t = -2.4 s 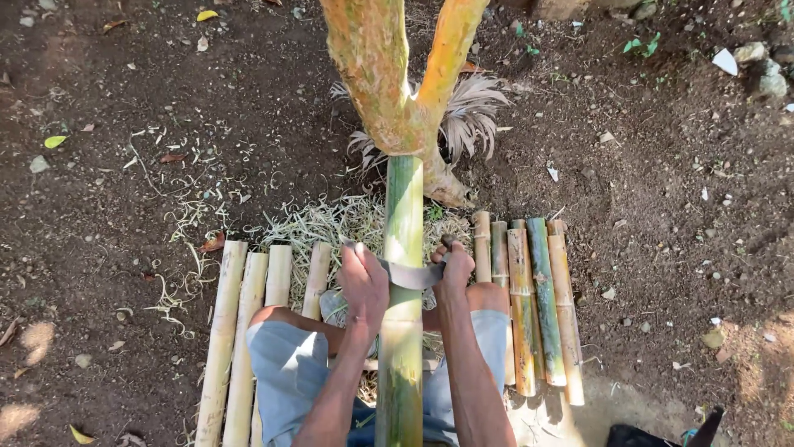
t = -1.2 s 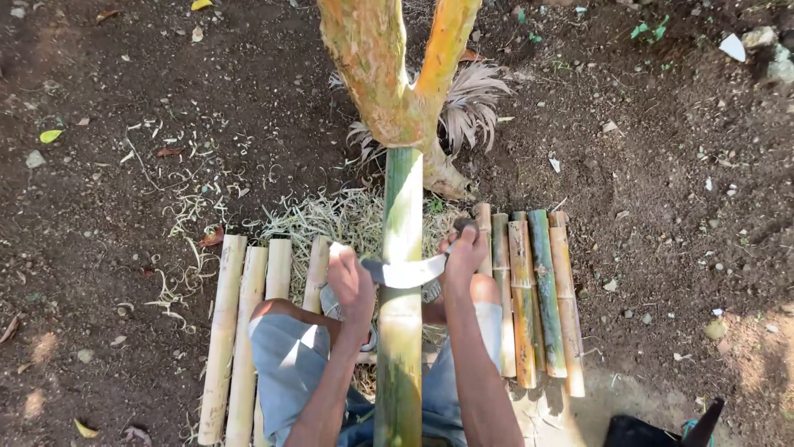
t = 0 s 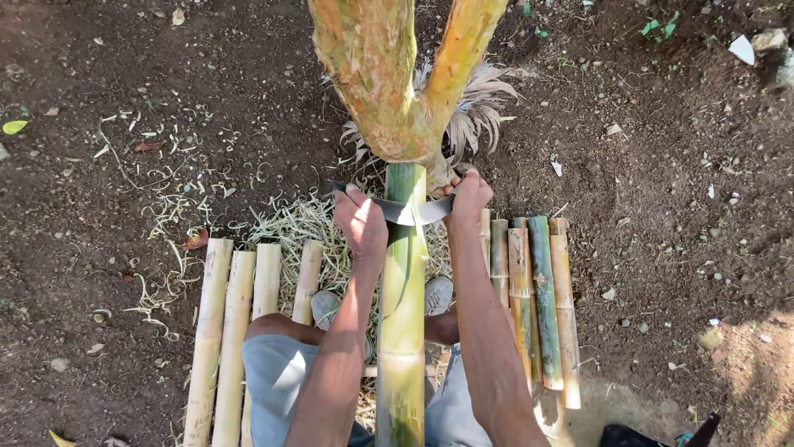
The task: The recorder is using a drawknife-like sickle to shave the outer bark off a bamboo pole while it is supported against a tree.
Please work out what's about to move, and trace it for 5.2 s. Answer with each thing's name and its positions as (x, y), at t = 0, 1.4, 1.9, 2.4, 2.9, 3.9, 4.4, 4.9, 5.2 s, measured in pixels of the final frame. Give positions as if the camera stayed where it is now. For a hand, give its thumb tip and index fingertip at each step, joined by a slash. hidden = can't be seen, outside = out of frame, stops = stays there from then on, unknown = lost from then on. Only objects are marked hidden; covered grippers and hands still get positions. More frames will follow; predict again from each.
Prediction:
curved steel sickle: (413, 214) (416, 283) (415, 202) (415, 201) (421, 312) (416, 196) (421, 211) (434, 310) (430, 294)
left hand: (352, 184)/(360, 197) (349, 260)/(356, 267) (346, 177)/(357, 191) (347, 170)/(357, 190) (350, 291)/(356, 293) (347, 173)/(361, 183) (350, 190)/(362, 203) (365, 291)/(367, 300) (358, 275)/(368, 280)
right hand: (472, 170)/(463, 172) (479, 235)/(469, 236) (473, 164)/(465, 164) (473, 172)/(470, 175) (484, 262)/(478, 264) (484, 153)/(477, 154) (482, 175)/(477, 180) (493, 263)/(489, 264) (493, 244)/(488, 245)

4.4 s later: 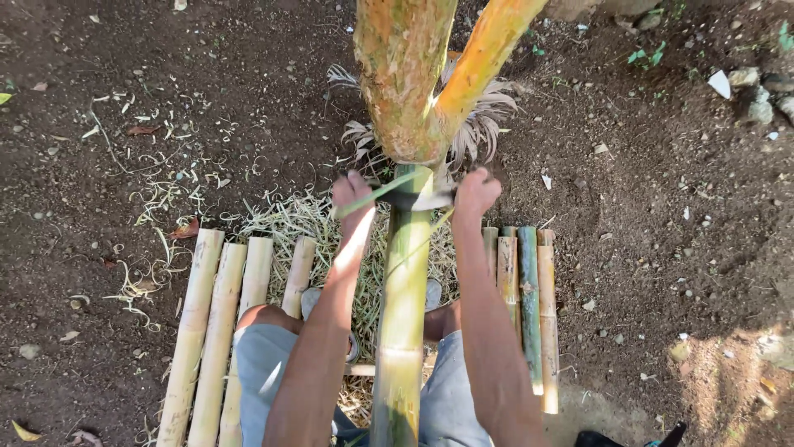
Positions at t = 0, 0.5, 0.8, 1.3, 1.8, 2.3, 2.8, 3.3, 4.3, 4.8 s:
curved steel sickle: (419, 201) (424, 297) (424, 280) (423, 225) (421, 175) (420, 181) (422, 296) (422, 227) (414, 246) (416, 275)
left hand: (353, 175)/(362, 189) (357, 276)/(357, 286) (356, 256)/(364, 263) (353, 201)/(366, 213) (353, 155)/(361, 164) (352, 159)/(359, 168) (349, 328)/(348, 289) (353, 206)/(365, 212) (364, 247)/(354, 236) (348, 264)/(364, 276)
right hand: (480, 171)/(475, 176) (485, 254)/(482, 255) (487, 235)/(482, 237) (484, 182)/(478, 187) (484, 138)/(479, 142) (484, 151)/(474, 156) (488, 245)/(489, 242) (486, 179)/(482, 181) (476, 198)/(475, 198) (479, 223)/(479, 221)

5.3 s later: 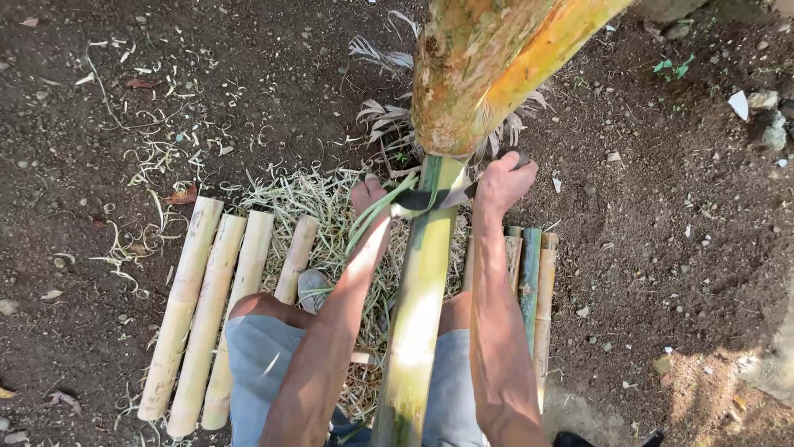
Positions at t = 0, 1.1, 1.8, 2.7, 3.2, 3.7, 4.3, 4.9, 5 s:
curved steel sickle: (443, 199) (427, 266) (418, 275) (423, 233) (432, 194) (433, 165) (417, 259) (431, 220) (432, 207)
left hand: (368, 176)/(376, 185) (366, 285)/(384, 275) (429, 366)/(426, 346) (359, 197)/(361, 203) (362, 148)/(369, 165) (367, 119)/(374, 137) (350, 221)/(353, 229) (362, 181)/(372, 194) (359, 163)/(371, 178)
right hand: (515, 152)/(510, 157) (487, 207)/(482, 205) (488, 242)/(482, 243) (492, 204)/(482, 205) (497, 164)/(487, 168) (493, 142)/(482, 149) (489, 230)/(479, 230) (500, 188)/(491, 184) (502, 174)/(496, 168)

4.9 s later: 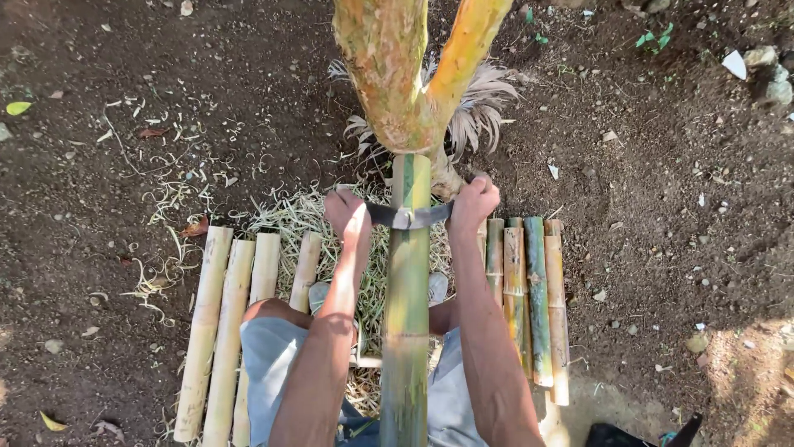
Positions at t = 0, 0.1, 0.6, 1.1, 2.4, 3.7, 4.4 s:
curved steel sickle: (416, 217) (415, 205) (415, 164) (418, 234) (416, 167) (424, 242) (416, 166)
left hand: (343, 188)/(355, 199) (339, 173)/(353, 185) (342, 140)/(353, 150) (348, 213)/(356, 220) (342, 145)/(353, 157) (362, 229)/(362, 228) (353, 159)/(347, 159)
right hand: (478, 178)/(470, 176) (479, 164)/(472, 160) (477, 130)/(467, 139) (479, 202)/(472, 206) (478, 127)/(473, 131) (485, 193)/(483, 194) (484, 130)/(483, 140)

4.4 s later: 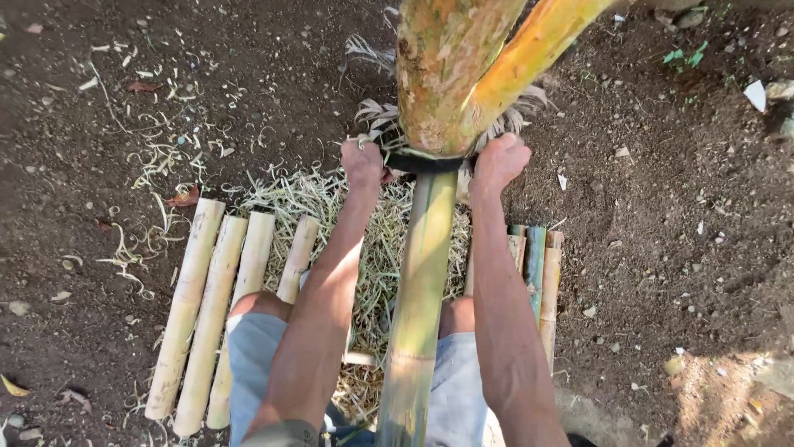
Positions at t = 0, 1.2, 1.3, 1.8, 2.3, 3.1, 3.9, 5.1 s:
curved steel sickle: (434, 164) (446, 211) (448, 199) (443, 169) (431, 276) (438, 224) (435, 164) (456, 295)
left hand: (370, 147)/(363, 146) (376, 186)/(373, 185) (377, 175)/(374, 172) (379, 150)/(376, 148) (366, 252)/(364, 245) (372, 206)/(365, 200) (363, 132)/(372, 147) (391, 321)/(423, 325)
right hand: (511, 136)/(506, 145) (522, 169)/(517, 171) (523, 155)/(519, 158) (522, 140)/(516, 148) (501, 233)/(498, 231) (511, 176)/(511, 179) (511, 133)/(509, 137) (506, 309)/(509, 309)

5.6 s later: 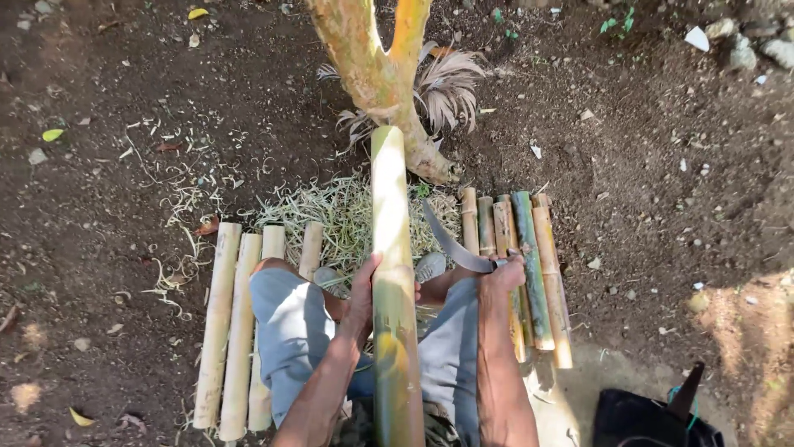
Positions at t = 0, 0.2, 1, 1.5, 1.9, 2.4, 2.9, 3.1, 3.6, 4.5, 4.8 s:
thick green bamboo pole: (393, 273) (394, 276) (366, 167) (257, 198) (339, 247) (407, 269) (408, 271) (413, 269) (414, 266) (395, 265) (410, 266)
left hand: (372, 251)/(410, 268) (371, 257)/(412, 276) (396, 236)/(383, 198) (322, 200)/(270, 162) (375, 218)/(344, 184) (404, 275)/(408, 247) (401, 284)/(421, 268) (393, 298)/(431, 273) (394, 327)/(414, 306) (405, 324)/(393, 298) (429, 322)/(423, 311)
right hand: (515, 253)/(511, 248) (530, 256)/(523, 254) (530, 258)/(523, 256) (532, 261)/(525, 262) (533, 259)/(525, 257) (535, 259)/(525, 255) (499, 261)/(495, 256) (492, 259)/(485, 256) stops

